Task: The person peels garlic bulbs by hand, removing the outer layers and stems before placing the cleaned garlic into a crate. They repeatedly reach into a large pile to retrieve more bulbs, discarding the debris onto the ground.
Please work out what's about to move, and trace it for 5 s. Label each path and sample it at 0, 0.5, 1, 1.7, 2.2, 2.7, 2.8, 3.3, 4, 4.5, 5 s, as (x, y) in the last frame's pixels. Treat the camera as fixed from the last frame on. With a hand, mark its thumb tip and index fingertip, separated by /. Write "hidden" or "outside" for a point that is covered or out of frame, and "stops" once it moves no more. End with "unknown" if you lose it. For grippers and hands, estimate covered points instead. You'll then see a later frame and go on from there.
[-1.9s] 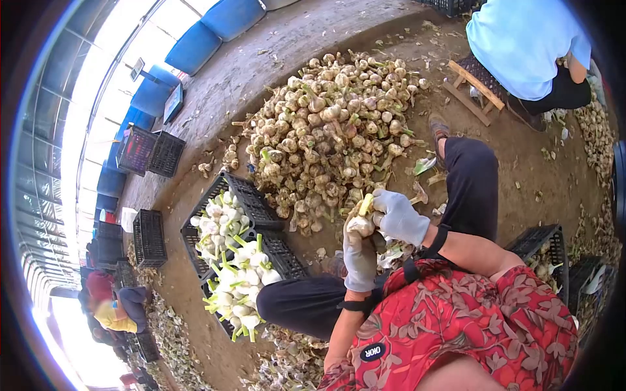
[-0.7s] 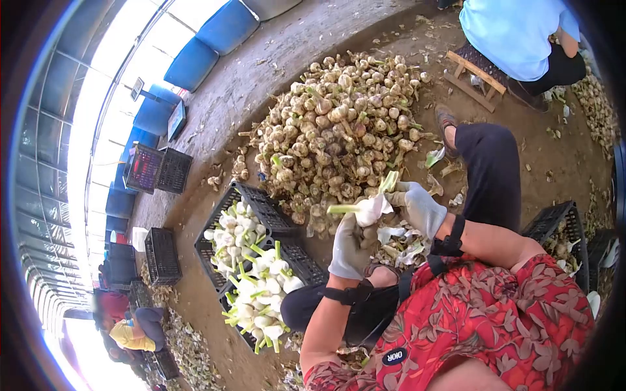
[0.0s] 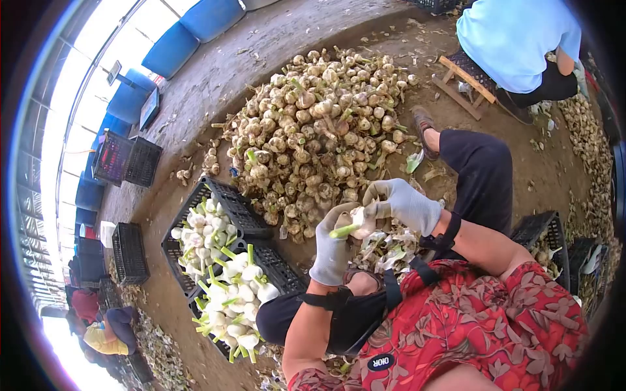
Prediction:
garlic bulb: (360, 223) (360, 222) (356, 226) (357, 233) (353, 226) (363, 232) (360, 224) (347, 226) (308, 228) (247, 247) (295, 235)
garlic bulb: hidden hidden hidden hidden hidden hidden hidden hidden hidden (343, 195) (324, 202)
left hand: (344, 210)/(356, 208) (344, 210)/(351, 207) (339, 214)/(351, 213) (341, 216)/(356, 218) (337, 212)/(348, 211) (345, 213)/(361, 213) (337, 210)/(356, 205) (333, 216)/(347, 212) (292, 214)/(306, 204) (228, 243)/(224, 225) (281, 219)/(270, 209)
right hand: (365, 210)/(366, 208) (373, 223)/(365, 209) (363, 206)/(360, 198) (365, 223)/(367, 226) (372, 227)/(367, 215) (371, 202)/(369, 205) (376, 201)/(371, 205) (373, 232)/(367, 232) (316, 221)/(307, 214) (356, 214)/(352, 206) (330, 182)/(328, 184)

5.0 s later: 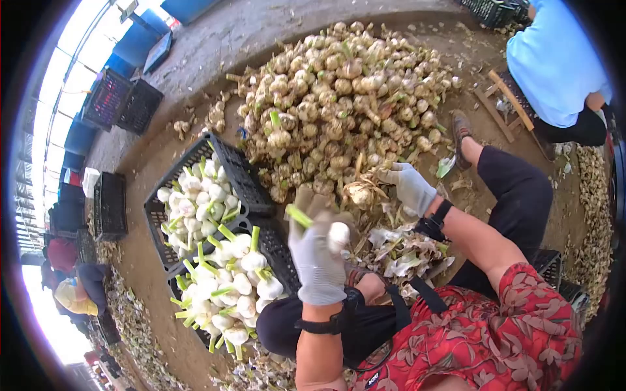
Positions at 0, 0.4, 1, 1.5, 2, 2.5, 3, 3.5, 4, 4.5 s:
garlic bulb: (336, 236) (391, 240) (401, 260) (389, 254) (411, 278) (406, 271) (407, 261) (402, 262) (415, 269) (421, 273)
garlic bulb: (360, 193) (394, 209) (387, 219) (398, 217) (414, 238) (422, 240) (418, 218) (405, 227) (420, 234) (427, 236)
left hand: (325, 212)/(305, 194) (410, 231)/(384, 196) (388, 233)/(388, 203) (389, 223)/(389, 203) (406, 261)/(418, 223) (422, 260)/(416, 213) (406, 246)/(402, 206) (391, 228)/(399, 212) (417, 238)/(407, 231) (434, 257)/(410, 235)
right hand: (377, 172)/(370, 173) (416, 200)/(397, 189) (411, 211)/(398, 195) (429, 212)/(415, 199) (448, 161)/(441, 154) (453, 230)/(438, 214) (445, 228)/(448, 221) (451, 217)/(451, 203) (444, 201)/(449, 193) (449, 242)/(436, 218)

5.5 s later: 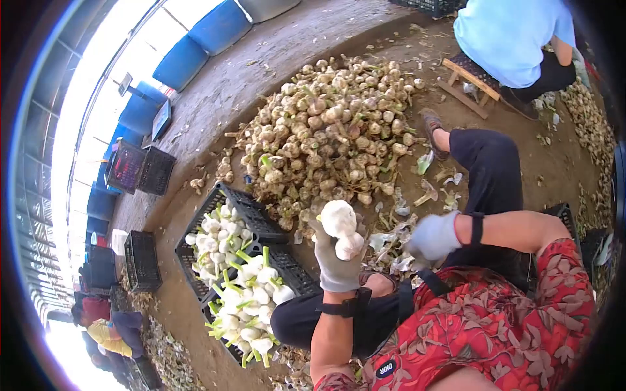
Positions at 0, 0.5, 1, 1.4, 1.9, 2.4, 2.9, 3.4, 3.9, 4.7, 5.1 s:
garlic bulb: (337, 218) (340, 216) (196, 245) hidden hidden hidden hidden hidden hidden hidden hidden
garlic bulb: hidden hidden hidden hidden hidden (347, 198) (362, 204) (370, 218) (376, 215) (374, 227) (353, 249)
left hand: (312, 222)/(340, 209) (316, 222)/(341, 208) (180, 257)/(188, 240) (298, 213)/(304, 210) (342, 202)/(331, 210) (335, 193)/(340, 193) (359, 207)/(350, 199) (386, 221)/(350, 209) (399, 218)/(355, 208) (360, 229)/(370, 213) (325, 248)/(360, 224)
right hand: (427, 257)/(421, 251) (360, 209)/(358, 210) (344, 174)/(343, 175) (345, 141)/(349, 144) (381, 88)/(374, 93) (378, 91)/(375, 95) (364, 197)/(365, 194) (377, 205)/(372, 202) (386, 203)/(381, 202) (391, 205)/(390, 197) (409, 176)/(406, 164)

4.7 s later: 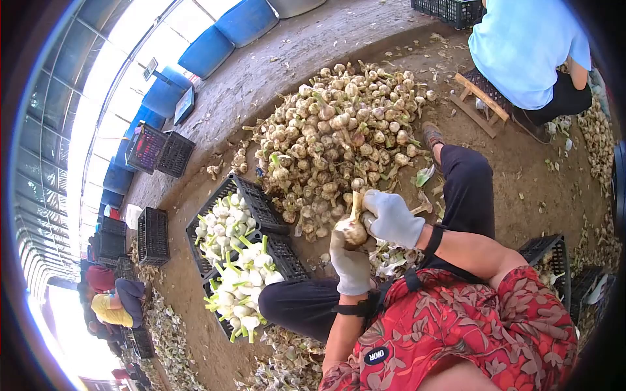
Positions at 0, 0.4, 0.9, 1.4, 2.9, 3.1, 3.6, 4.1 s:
garlic bulb: (350, 232) (328, 248) (342, 238) (341, 227) (354, 250) (375, 249) (393, 236) (417, 238)
left hand: (335, 232)/(348, 220) (304, 244)/(336, 228) (314, 240)/(341, 227) (341, 232)/(326, 218) (337, 246)/(362, 237) (363, 250)/(377, 233) (387, 248)/(384, 230) (356, 231)/(355, 225)
right hand: (366, 215)/(366, 209) (396, 190)/(396, 178) (339, 231)/(344, 227) (359, 220)/(354, 214) (381, 207)/(380, 199) (388, 191)/(389, 181) (416, 143)/(416, 136) (412, 166)/(404, 158)

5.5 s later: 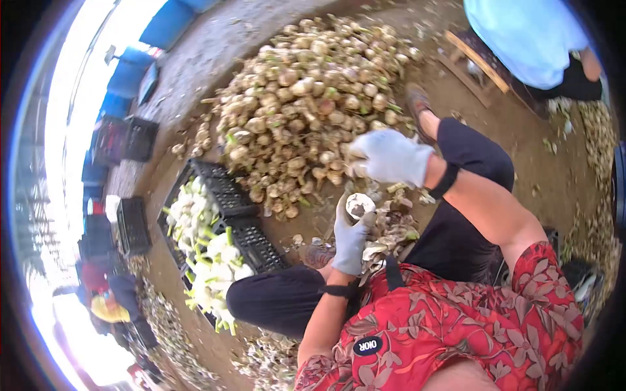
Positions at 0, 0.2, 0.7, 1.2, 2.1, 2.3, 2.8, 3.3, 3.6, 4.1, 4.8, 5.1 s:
garlic bulb: (359, 206) (315, 236) (311, 272) (308, 279) (191, 267) (176, 285) hidden hidden hidden hidden hidden hidden
purple-tinged garlic bulb: hidden hidden hidden hidden hidden hidden hidden hidden (326, 204) (322, 222) (327, 246) (325, 242)
left hand: (371, 211)/(351, 194) (344, 227)/(320, 208) (340, 259)/(325, 240) (339, 270)/(312, 241) (204, 256)/(210, 249) (180, 282)/(184, 278) (171, 253)/(176, 248) (297, 180)/(285, 173) (316, 193)/(318, 193) (333, 224)/(308, 202) (340, 253)/(319, 224) (342, 247)/(309, 224)
right hand: (352, 170)/(356, 158) (329, 239)/(331, 210) (330, 237)/(332, 235) (342, 205)/(347, 203) (315, 174)/(310, 171) (313, 177)/(309, 175) (299, 121)/(294, 122) (321, 103)/(317, 96) (322, 124)/(319, 118) (314, 218)/(317, 205) (330, 231)/(330, 229) (330, 236)/(323, 219)

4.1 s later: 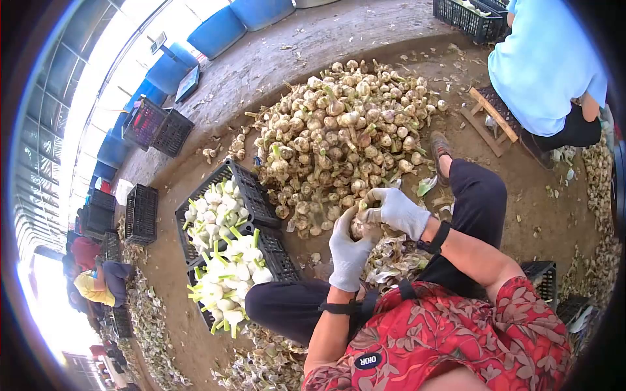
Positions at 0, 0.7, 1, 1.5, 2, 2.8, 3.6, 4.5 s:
purple-tinged garlic bulb: (364, 225) (368, 243) (367, 239) (369, 246) (369, 245) (354, 248) (358, 255) (390, 260)
left hand: (374, 227)/(353, 208) (380, 248)/(361, 226) (381, 245)/(356, 222) (376, 254)/(360, 225) (354, 240)/(365, 224) (336, 240)/(359, 234) (339, 244)/(362, 245) (398, 274)/(363, 225)
right hand: (360, 218)/(362, 210) (376, 228)/(373, 229) (374, 232)/(368, 219) (379, 231)/(375, 233) (380, 231)/(379, 222) (390, 208)/(381, 207) (369, 237)/(366, 237) (373, 224)/(370, 217)

